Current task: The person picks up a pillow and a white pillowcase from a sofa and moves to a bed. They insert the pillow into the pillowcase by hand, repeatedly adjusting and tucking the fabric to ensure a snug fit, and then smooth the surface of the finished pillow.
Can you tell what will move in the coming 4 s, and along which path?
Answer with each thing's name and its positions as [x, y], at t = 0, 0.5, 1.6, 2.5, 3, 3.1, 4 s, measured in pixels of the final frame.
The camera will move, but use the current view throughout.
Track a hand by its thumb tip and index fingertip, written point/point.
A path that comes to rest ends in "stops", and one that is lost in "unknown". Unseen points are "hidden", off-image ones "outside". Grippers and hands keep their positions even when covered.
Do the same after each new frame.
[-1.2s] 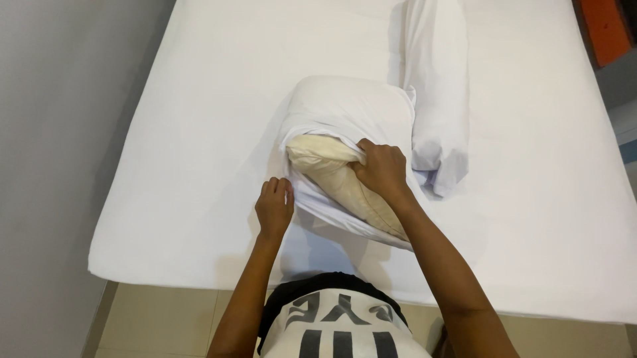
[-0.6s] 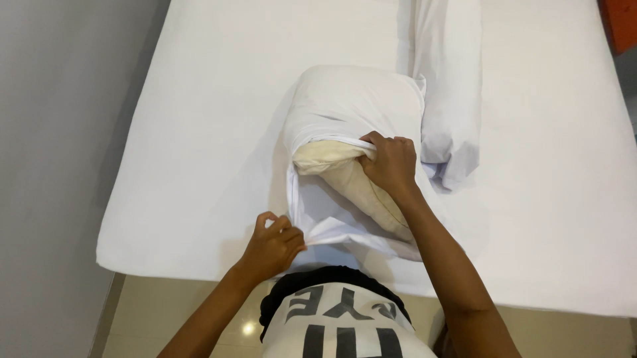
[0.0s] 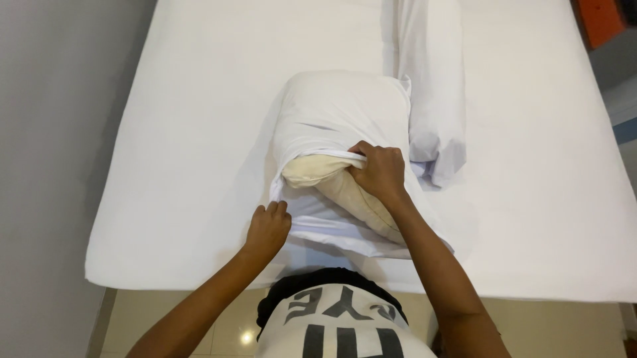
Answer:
white pillowcase: [343, 129] [342, 152] [365, 147] [361, 171] [350, 149] [348, 148] [363, 177]
cream pillow: [336, 179] [318, 206] [362, 208] [334, 235] [323, 246] [314, 245] hidden
left hand: [279, 216]/[280, 219] [297, 227]/[283, 217] [324, 181]/[310, 183] [293, 215]/[282, 223] [297, 247]/[297, 231] [298, 238]/[297, 227] [293, 265]/[279, 256]
right hand: [352, 167]/[353, 155] [344, 218]/[334, 200] [379, 253]/[389, 240] [440, 240]/[442, 226] [401, 257]/[409, 249] [408, 248]/[412, 244] [419, 252]/[442, 246]

